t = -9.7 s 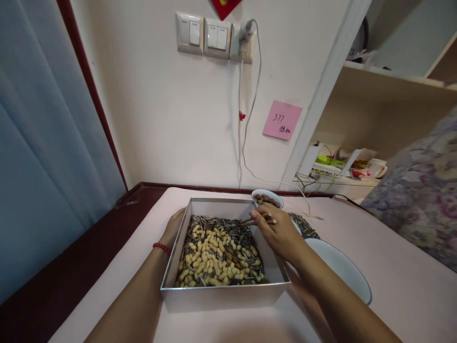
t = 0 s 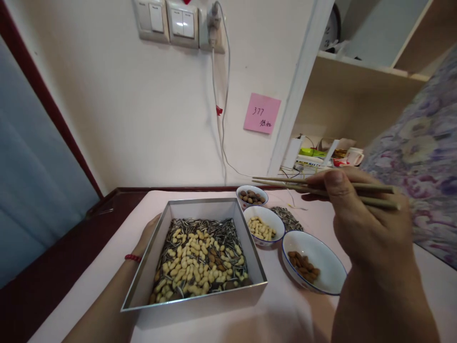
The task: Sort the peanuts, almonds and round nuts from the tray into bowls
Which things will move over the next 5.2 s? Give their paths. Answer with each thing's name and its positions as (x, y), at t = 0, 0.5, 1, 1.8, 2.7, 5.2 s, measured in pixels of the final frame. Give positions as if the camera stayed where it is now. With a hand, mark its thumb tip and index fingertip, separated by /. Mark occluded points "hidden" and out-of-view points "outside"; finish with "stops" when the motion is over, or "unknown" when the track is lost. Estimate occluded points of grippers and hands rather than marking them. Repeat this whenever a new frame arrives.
pair of wooden chopsticks: (321, 190) (233, 219) (247, 215) (322, 220) (219, 231) (256, 239)
right hand: (325, 174)/(309, 182) (229, 208)/(232, 222) (249, 200)/(248, 214) (334, 210)/(318, 211) (218, 222)/(222, 237) (258, 233)/(255, 244)

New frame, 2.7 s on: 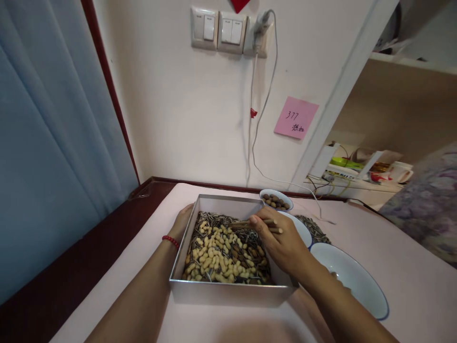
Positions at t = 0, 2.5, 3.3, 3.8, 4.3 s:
pair of wooden chopsticks: (254, 225) (294, 239) (283, 237) (398, 240) (316, 254)
right hand: (254, 217)/(256, 231) (298, 232)/(291, 243) (286, 230)/(283, 244) (416, 237)/(397, 238) (321, 247)/(314, 261)

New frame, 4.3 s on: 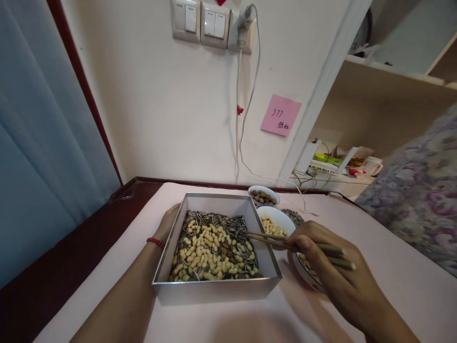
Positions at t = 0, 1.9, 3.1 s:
pair of wooden chopsticks: (296, 246) (365, 226) (270, 243)
right hand: (300, 239)/(294, 253) (376, 223)/(360, 228) (265, 235)/(270, 252)

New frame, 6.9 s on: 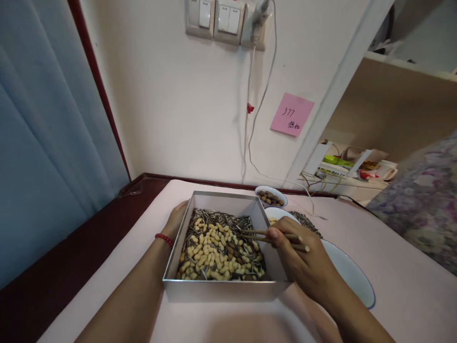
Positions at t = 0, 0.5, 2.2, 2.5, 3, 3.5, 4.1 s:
pair of wooden chopsticks: (273, 237) (271, 237) (269, 231) (266, 231) (376, 239) (352, 238) (266, 229)
right hand: (270, 230)/(273, 247) (268, 229)/(270, 246) (268, 225)/(269, 240) (264, 223)/(266, 239) (390, 237)/(367, 234) (367, 236)/(345, 234) (263, 223)/(264, 237)

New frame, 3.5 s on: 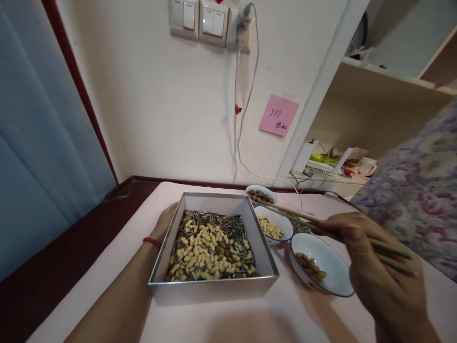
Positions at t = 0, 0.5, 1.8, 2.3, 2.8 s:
pair of wooden chopsticks: (328, 232) (253, 228) (307, 239) (252, 232) (310, 241)
right hand: (341, 228)/(323, 228) (250, 221)/(252, 235) (318, 235)/(303, 239) (252, 225)/(254, 240) (318, 239)/(303, 242)

